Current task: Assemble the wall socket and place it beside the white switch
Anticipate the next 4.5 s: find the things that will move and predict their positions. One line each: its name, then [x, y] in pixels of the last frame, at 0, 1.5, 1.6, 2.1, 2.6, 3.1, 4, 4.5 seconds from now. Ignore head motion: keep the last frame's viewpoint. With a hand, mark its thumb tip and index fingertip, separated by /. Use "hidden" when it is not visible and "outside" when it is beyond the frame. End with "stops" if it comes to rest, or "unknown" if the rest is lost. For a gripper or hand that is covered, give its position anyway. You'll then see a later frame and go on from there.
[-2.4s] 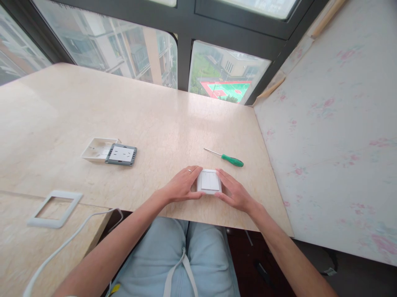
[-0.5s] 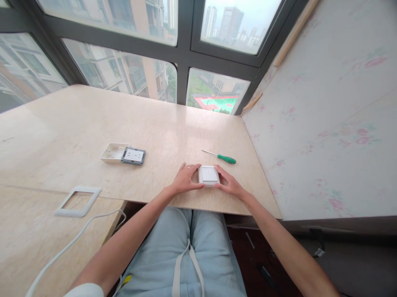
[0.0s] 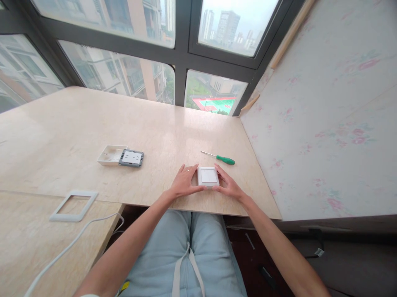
white wall switch: [208, 177] [206, 177] [206, 176] [207, 178] [219, 183] [247, 186] [260, 179] [264, 182]
left hand: [206, 188]/[200, 165] [205, 187]/[202, 168] [205, 187]/[202, 168] [204, 190]/[202, 168] [213, 193]/[210, 172] [240, 200]/[239, 178] [252, 186]/[253, 183] [258, 188]/[255, 185]
right hand: [213, 188]/[215, 165] [201, 183]/[201, 165] [201, 182]/[201, 166] [201, 183]/[208, 165] [213, 189]/[226, 176] [241, 190]/[253, 182] [258, 189]/[278, 182] [260, 200]/[263, 192]

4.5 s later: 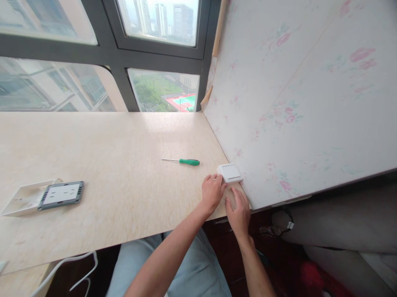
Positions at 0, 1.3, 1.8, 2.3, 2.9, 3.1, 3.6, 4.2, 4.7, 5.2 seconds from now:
grey and white socket module: [62, 194] [60, 199] [42, 225] [33, 235] [33, 231] [33, 231] [33, 231] [33, 231] [33, 231] [30, 231]
white plastic back box: [27, 199] [27, 199] [27, 199] [27, 199] [35, 197] [64, 184] [150, 188] [162, 191] [162, 196] [162, 196]
left hand: [226, 184]/[223, 182] [114, 214]/[119, 213] [118, 216]/[121, 215] [117, 217]/[114, 223] [115, 213]/[121, 210] [114, 212]/[120, 207] [113, 210]/[119, 207] [116, 208]/[121, 206] [47, 221]/[18, 218] [54, 230]/outside
right hand: [228, 198]/[231, 187] [66, 218]/[56, 192] [46, 246]/[31, 221] [22, 237]/[28, 214] [47, 207]/[44, 174] [80, 193]/[72, 162] [167, 196]/[162, 169] [178, 194]/[177, 173] [190, 176]/[198, 191] [187, 181]/[199, 191]

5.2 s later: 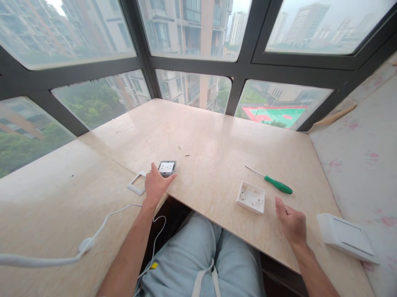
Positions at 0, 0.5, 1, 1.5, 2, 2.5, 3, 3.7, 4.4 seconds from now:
grey and white socket module: [166, 167] [178, 160] [257, 194] [254, 193] stops
white plastic back box: [251, 197] [251, 197] [251, 197] [251, 197] [256, 204] [255, 204] [254, 204] [253, 202] [250, 200]
left hand: [175, 174]/[153, 162] [182, 170]/[167, 153] [247, 206]/[259, 177] [245, 202]/[256, 176] [246, 205]/[254, 178] [246, 206]/[251, 181] stops
right hand: [276, 200]/[286, 220] [275, 200]/[284, 220] [280, 198]/[284, 219] [264, 206]/[271, 186] [257, 210]/[263, 187] [259, 208]/[263, 187] [258, 211]/[262, 189] stops

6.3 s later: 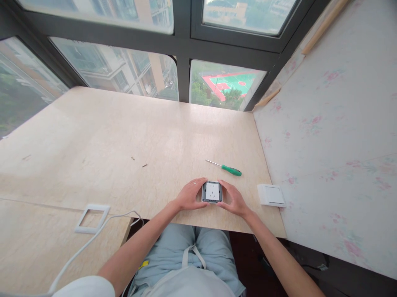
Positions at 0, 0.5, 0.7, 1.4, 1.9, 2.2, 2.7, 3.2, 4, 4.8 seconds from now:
small metal screw: [145, 166] [145, 166] [145, 166] [145, 166] [145, 166] [141, 174] [141, 175] [162, 169] [225, 187] [222, 189]
left hand: [209, 205]/[208, 180] [209, 206]/[207, 178] [208, 206]/[207, 177] [210, 203]/[208, 182] [207, 197]/[207, 182] [206, 191]/[206, 182] [206, 191]/[206, 180] [208, 200]/[206, 183] [209, 202]/[206, 180] [211, 202]/[207, 175]
right hand: [217, 204]/[219, 181] [218, 202]/[221, 180] [226, 191]/[224, 177] [158, 166]/[155, 164] [149, 168]/[148, 169] [141, 178]/[145, 172] [144, 174]/[145, 175] [163, 170]/[164, 171] [228, 189]/[227, 187] [223, 190]/[219, 190]

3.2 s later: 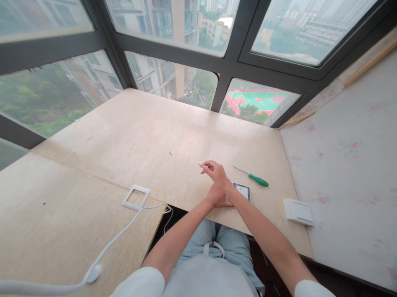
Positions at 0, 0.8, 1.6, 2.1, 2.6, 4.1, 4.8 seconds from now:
small metal screw: [201, 165] [258, 192] [252, 193] [251, 193] [250, 194] [250, 195] hidden
left hand: [235, 202]/[234, 186] [235, 204]/[234, 183] [239, 204]/[238, 179] [242, 204]/[242, 186] [242, 204]/[242, 186] [242, 208]/[240, 178] [176, 156]/[172, 152]
right hand: [202, 166]/[201, 167] [261, 194]/[259, 192] [254, 194]/[249, 194] [252, 192]/[247, 192] [251, 193]/[247, 194] [261, 195]/[255, 192] [263, 198]/[255, 198]

